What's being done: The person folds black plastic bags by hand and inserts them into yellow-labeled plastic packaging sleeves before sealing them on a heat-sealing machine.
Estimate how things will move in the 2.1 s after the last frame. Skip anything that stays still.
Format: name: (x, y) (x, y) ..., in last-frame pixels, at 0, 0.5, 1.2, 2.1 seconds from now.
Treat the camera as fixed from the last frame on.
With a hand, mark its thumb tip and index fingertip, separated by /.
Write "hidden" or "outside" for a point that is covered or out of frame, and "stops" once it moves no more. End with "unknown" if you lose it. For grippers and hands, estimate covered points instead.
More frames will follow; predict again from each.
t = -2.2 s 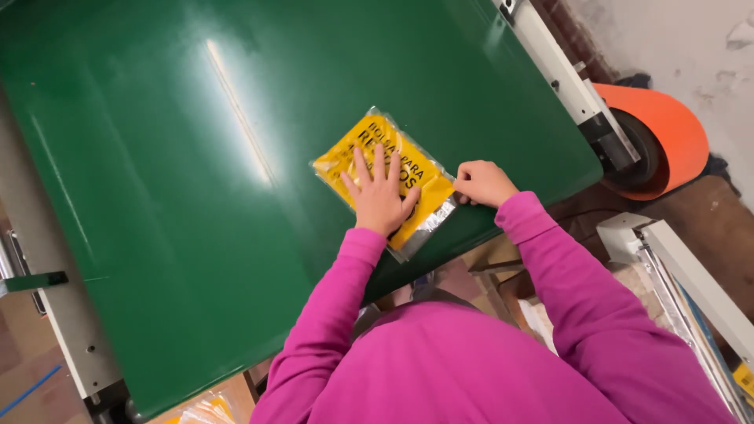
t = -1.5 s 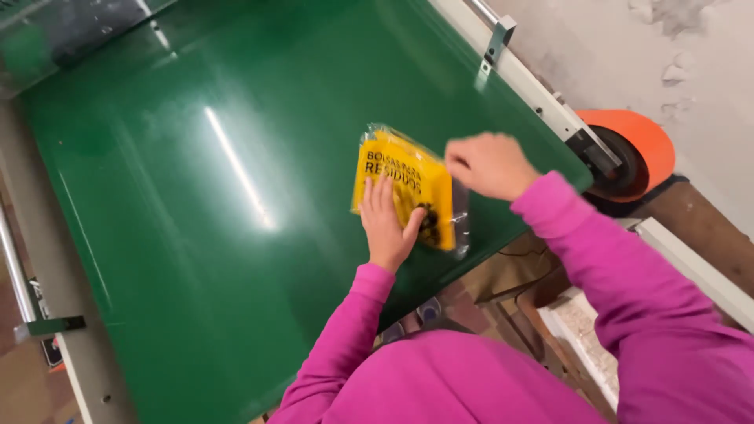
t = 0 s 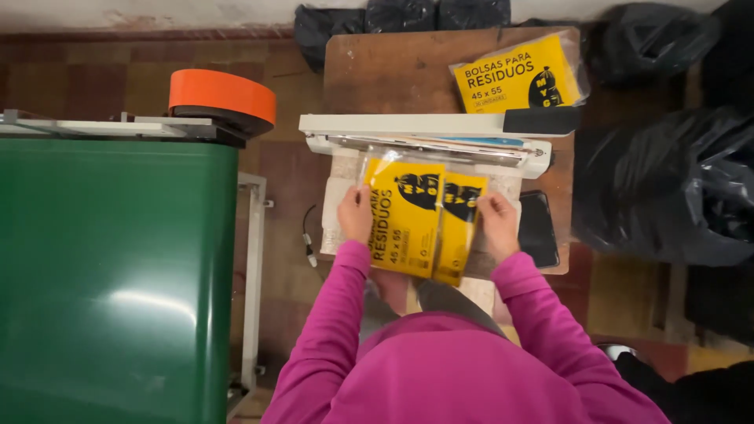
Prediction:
filled yellow bag pack: (403, 214) (392, 207) (394, 205) (397, 182)
filled yellow bag pack: (459, 230) (478, 206) (477, 207) (480, 194)
white heat sealer arm: (438, 122) (438, 122) (438, 122) (455, 130)
left hand: (366, 186)/(364, 192) (350, 176)/(345, 184) (352, 168)/(347, 176) (447, 195)/(427, 172)
right hand: (479, 198)/(477, 201) (512, 170)/(512, 170) (512, 170)/(511, 170) (479, 127)/(501, 124)

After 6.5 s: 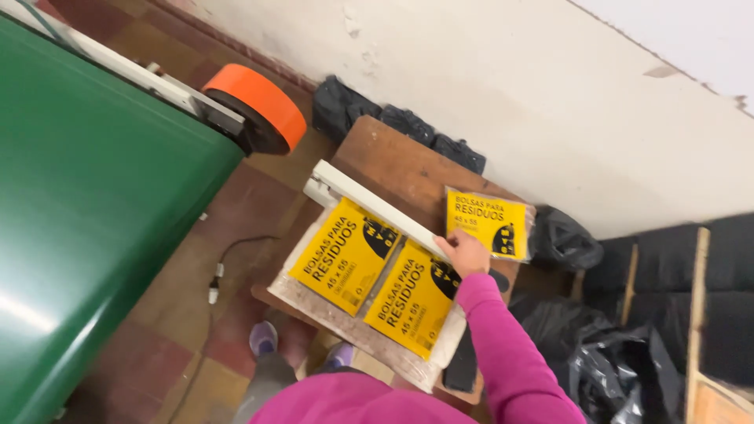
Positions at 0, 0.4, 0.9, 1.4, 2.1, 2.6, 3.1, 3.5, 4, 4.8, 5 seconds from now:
filled yellow bag pack: (344, 253) (344, 253) (344, 253) (346, 250) (352, 250) (270, 329) outside outside outside hidden hidden
filled yellow bag pack: (415, 298) (415, 298) (415, 298) (415, 298) (411, 271) (397, 323) outside outside outside hidden hidden
white heat sealer arm: (406, 224) (401, 230) (405, 166) (398, 218) (413, 211) (413, 211) hidden hidden hidden hidden hidden
left hand: outside/(71, 408) (103, 417)/(76, 400) (205, 415)/(177, 389) (337, 250)/(319, 224) (338, 249)/(317, 242) (258, 342)/(249, 336) outside outside outside outside outside
right hand: (436, 240)/(450, 242) (432, 244)/(445, 246) (441, 193)/(455, 199) (444, 220)/(444, 225) (419, 264)/(418, 261) (420, 317)/(420, 294) outside outside outside outside outside

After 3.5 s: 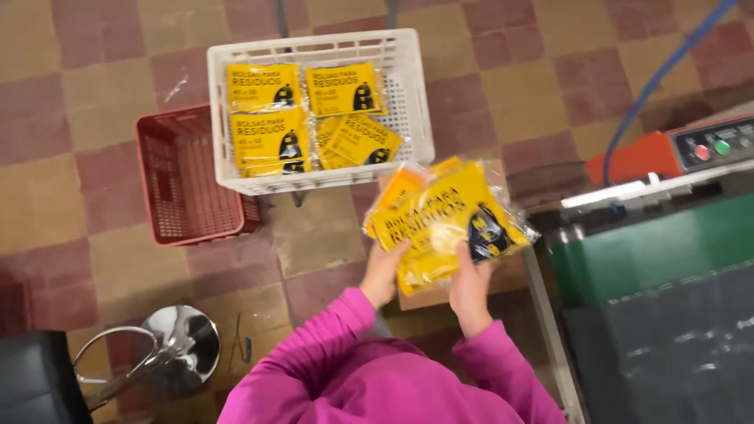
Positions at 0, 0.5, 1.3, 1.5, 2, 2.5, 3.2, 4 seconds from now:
filled yellow bag pack: (406, 212) (372, 139) hidden hidden hidden hidden hidden hidden
filled yellow bag pack: (454, 226) (359, 114) hidden hidden hidden hidden hidden hidden
black plastic bag: (666, 351) (666, 351) outside outside (749, 348) outside outside outside
left hand: (408, 243)/(401, 223) (339, 131)/(314, 124) (682, 325)/(665, 320) outside (718, 280)/(717, 268) (727, 277)/(718, 270) (747, 328)/outside (753, 335)/(726, 331)
right hand: (460, 245)/(466, 228) (529, 346)/(529, 336) outside outside outside outside outside outside/(734, 419)

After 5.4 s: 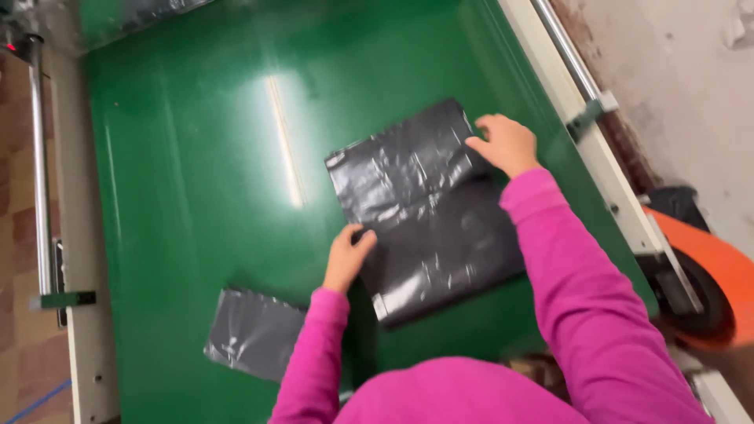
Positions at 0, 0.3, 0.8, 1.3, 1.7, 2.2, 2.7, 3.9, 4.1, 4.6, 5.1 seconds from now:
black plastic bag: (426, 214) (422, 223) (442, 250) (460, 251) (467, 247) (492, 258) (501, 249) (445, 320) (445, 320) (476, 358) (472, 352)
yellow-labeled packaging sleeve: hidden hidden hidden hidden hidden hidden hidden outside outside (318, 289) (366, 256)
left hand: (372, 236)/(363, 228) (369, 244)/(357, 232) (356, 244)/(355, 242) (458, 264)/(443, 225) (445, 318)/(432, 272) (492, 293)/(487, 291) (466, 235)/(443, 218) outside outside (371, 320)/(366, 317) (407, 303)/(402, 295)
right hand: (468, 142)/(478, 125) (436, 138)/(441, 113) (515, 249)/(502, 239) (417, 238)/(427, 205) (483, 252)/(492, 208) (494, 328)/(475, 311) (537, 284)/(552, 270) (451, 271)/(452, 253) (464, 282)/(463, 267) (507, 347)/(500, 325) (499, 345)/(494, 320)

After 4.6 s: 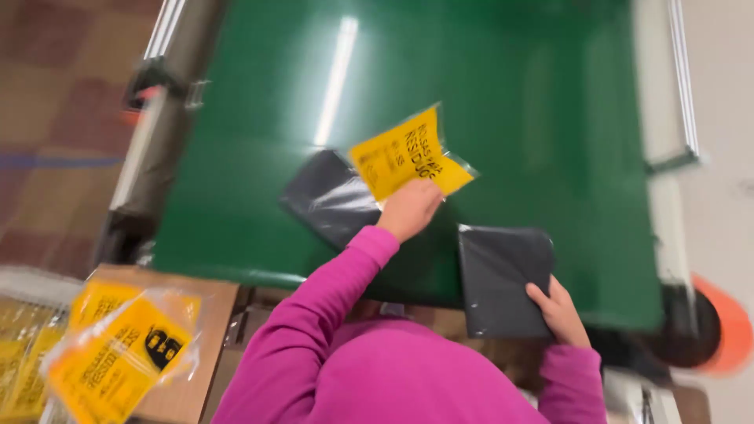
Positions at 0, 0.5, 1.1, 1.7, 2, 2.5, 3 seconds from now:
black plastic bag: (507, 280) (509, 271) (467, 262) (455, 261) (456, 266) (458, 269) (503, 268)
yellow-labeled packaging sleeve: (406, 155) (449, 155) (445, 156) (446, 170) (443, 176) (444, 178) (480, 224)
left hand: (442, 203)/(437, 199) (464, 213)/(463, 203) (486, 208)/(483, 205) (411, 222)/(402, 216) (408, 227)/(404, 223) (413, 235)/(412, 228) (445, 249)/(440, 245)
right hand: (531, 287)/(528, 269) (529, 279)/(529, 261) (482, 259)/(488, 233) (487, 218)/(479, 222) (490, 222)/(484, 227) (489, 229)/(488, 230) (553, 246)/(553, 261)

